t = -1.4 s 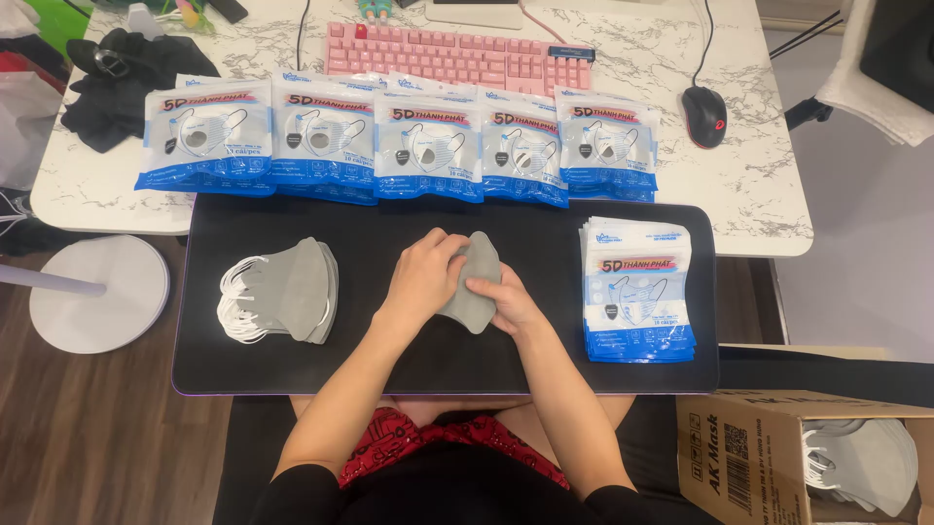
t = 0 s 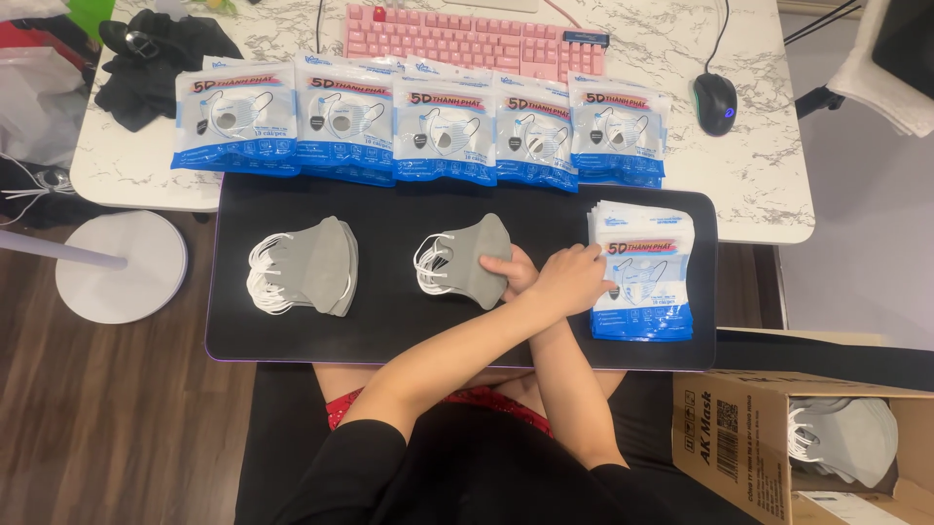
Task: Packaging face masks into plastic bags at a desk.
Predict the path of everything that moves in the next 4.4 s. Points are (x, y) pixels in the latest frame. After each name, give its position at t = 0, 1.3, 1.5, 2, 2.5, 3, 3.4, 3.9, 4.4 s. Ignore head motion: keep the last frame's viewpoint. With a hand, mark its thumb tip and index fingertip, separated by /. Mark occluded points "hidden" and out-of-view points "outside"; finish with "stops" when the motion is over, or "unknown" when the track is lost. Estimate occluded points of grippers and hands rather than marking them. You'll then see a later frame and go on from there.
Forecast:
stack of gray face masks: (470, 262) (482, 296) (481, 292) (482, 287) (484, 286) (500, 294) (494, 287) (499, 290) (489, 291)
blue and white plastic mask bag: (642, 279) (428, 259) (424, 258) (420, 256) (413, 263) (414, 256) (427, 263) (435, 270) (428, 265)
left hand: (616, 283)/(600, 267) (485, 287)/(475, 262) (456, 278)/(467, 248) (457, 280)/(465, 251) (461, 280)/(466, 276) (452, 281)/(457, 264) (467, 291)/(479, 266) (478, 300)/(485, 261) (470, 296)/(477, 273)
right hand: (477, 257)/(479, 247) (458, 279)/(459, 275) (457, 276)/(459, 277) (468, 283)/(466, 281) (478, 283)/(475, 278) (499, 293)/(500, 269) (479, 289)/(492, 271) (486, 291)/(495, 284) (464, 301)/(470, 292)

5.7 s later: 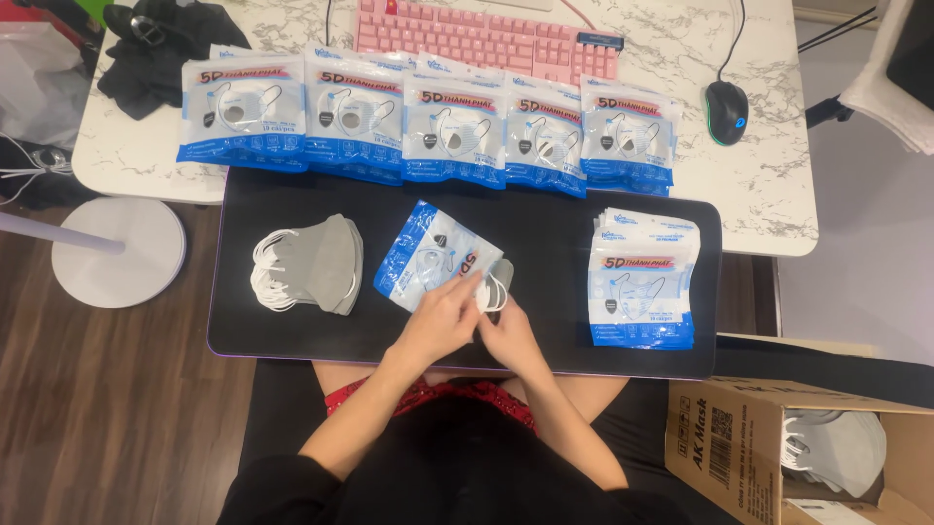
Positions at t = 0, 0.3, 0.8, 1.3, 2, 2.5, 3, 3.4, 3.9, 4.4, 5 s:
blue and white plastic mask bag: (436, 264) (434, 265) (467, 292) (486, 291) (471, 306) (476, 321) (480, 294) (445, 212) (367, 119) stops
left hand: (472, 300)/(484, 273) (475, 303)/(486, 278) (503, 340)/(524, 317) (465, 308)/(469, 300) (434, 295)/(436, 294) (470, 318)/(475, 328) (453, 345)/(432, 268) (399, 236)/(392, 230) (366, 132)/(374, 132) (334, 224)/(337, 202) (331, 246)/(320, 221)
right hand: (471, 307)/(480, 293) (489, 299)/(495, 299) (496, 309)/(495, 308) (490, 327)/(504, 295) (516, 304)/(530, 299) (483, 320)/(478, 319) (548, 283)/(545, 290) (535, 257)/(556, 231) (514, 277)/(520, 258) (493, 284)/(491, 262) (483, 284)/(504, 283)

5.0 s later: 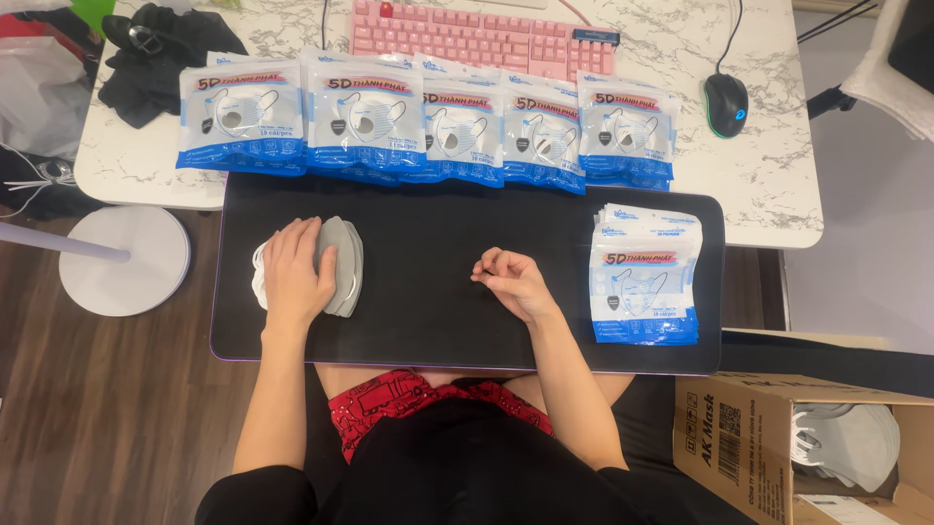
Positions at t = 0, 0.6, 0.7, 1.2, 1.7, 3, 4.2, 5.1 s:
bunch of gray face masks: (318, 268) (318, 268) (318, 268) (319, 266) (468, 281) (481, 270) stops
gray face mask: hidden hidden hidden hidden (320, 265) (320, 265) (318, 266) (473, 275)
left hand: (331, 248)/(320, 223) (329, 245)/(321, 220) (328, 242)/(321, 221) (305, 247)/(306, 242) (469, 250)/(469, 233) (318, 241)/(325, 225) (313, 244)/(309, 249) (468, 249)/(470, 228)
right hand: (484, 282)/(505, 281) (478, 286)/(509, 289) (477, 284)/(508, 290) (480, 284)/(518, 282) (527, 243)/(474, 245) (489, 261)/(469, 236) (488, 258)/(470, 240) (495, 256)/(484, 249)

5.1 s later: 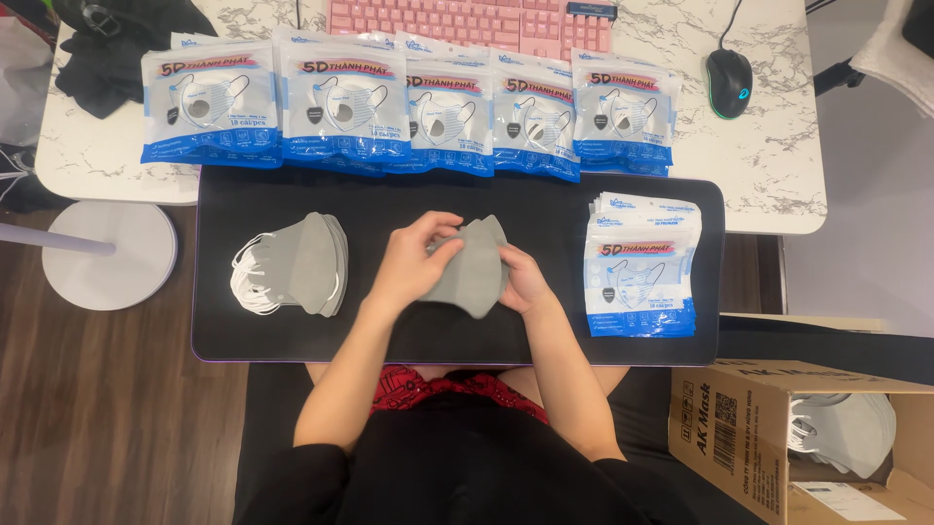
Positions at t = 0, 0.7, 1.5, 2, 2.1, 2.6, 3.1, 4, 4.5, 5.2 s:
gray face mask: (301, 264) (301, 264) (301, 264) (301, 264) (301, 264) (301, 264) (303, 265) (389, 280) (472, 264) (477, 265)
left hand: (458, 244)/(460, 222) (476, 233)/(471, 224) (434, 226)/(425, 215) (301, 231)/(310, 219) (305, 233)/(311, 221) (308, 231)/(309, 217) (307, 232)/(304, 227) (374, 248)/(375, 248) (471, 231)/(477, 220) (473, 231)/(476, 222)
right hand: (488, 248)/(477, 240) (482, 260)/(471, 241) (472, 260)/(460, 239) (473, 261)/(460, 240) (471, 261)/(459, 240) (471, 260)/(460, 240) (473, 260)/(460, 238) (473, 259)/(461, 241) (486, 255)/(476, 244) (477, 260)/(469, 243)

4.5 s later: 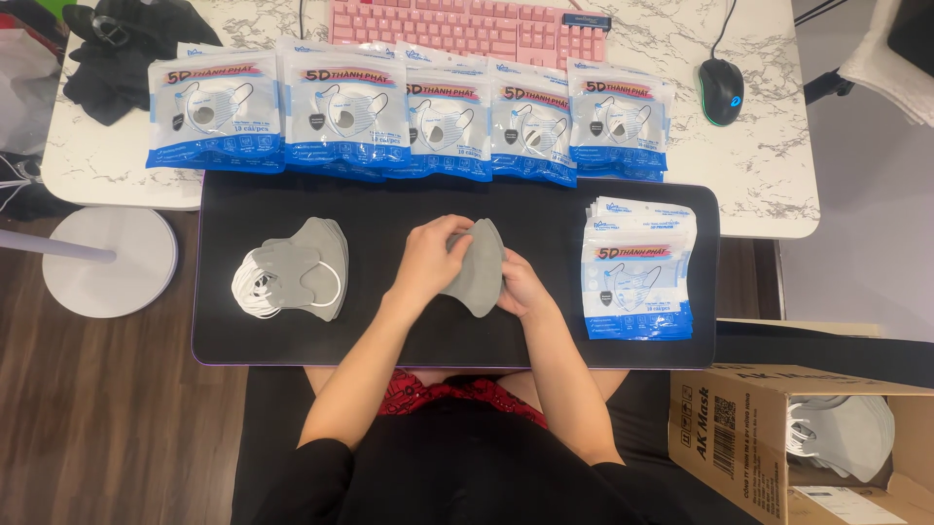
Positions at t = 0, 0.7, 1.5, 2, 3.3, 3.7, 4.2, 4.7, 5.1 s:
left hand: (469, 236)/(474, 225) (470, 236)/(473, 227) (494, 251)/(493, 224) (427, 231)/(435, 210) (318, 234)/(307, 219) (307, 239)/(301, 221) (309, 242)/(299, 227) (294, 233)/(293, 225) (308, 239)/(296, 225)

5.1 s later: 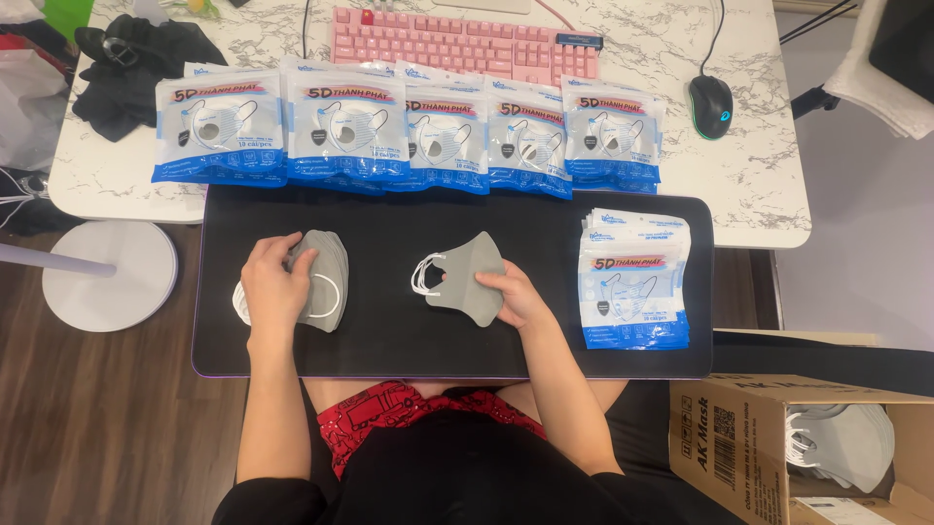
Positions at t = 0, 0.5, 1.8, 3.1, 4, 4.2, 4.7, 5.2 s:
gray face mask: (308, 280) (306, 280) (465, 282) stops
left hand: (310, 250)/(298, 236) (298, 252)/(285, 240) (463, 252)/(469, 236) (447, 274)/(468, 254) (359, 242)/(368, 241) (315, 243)/(322, 222) (316, 243)/(307, 232) (305, 248)/(297, 245)
right hand: (470, 274)/(461, 258) (470, 274)/(460, 257) (479, 274)/(474, 266) (486, 258)/(475, 259) (474, 272)/(467, 258) stops

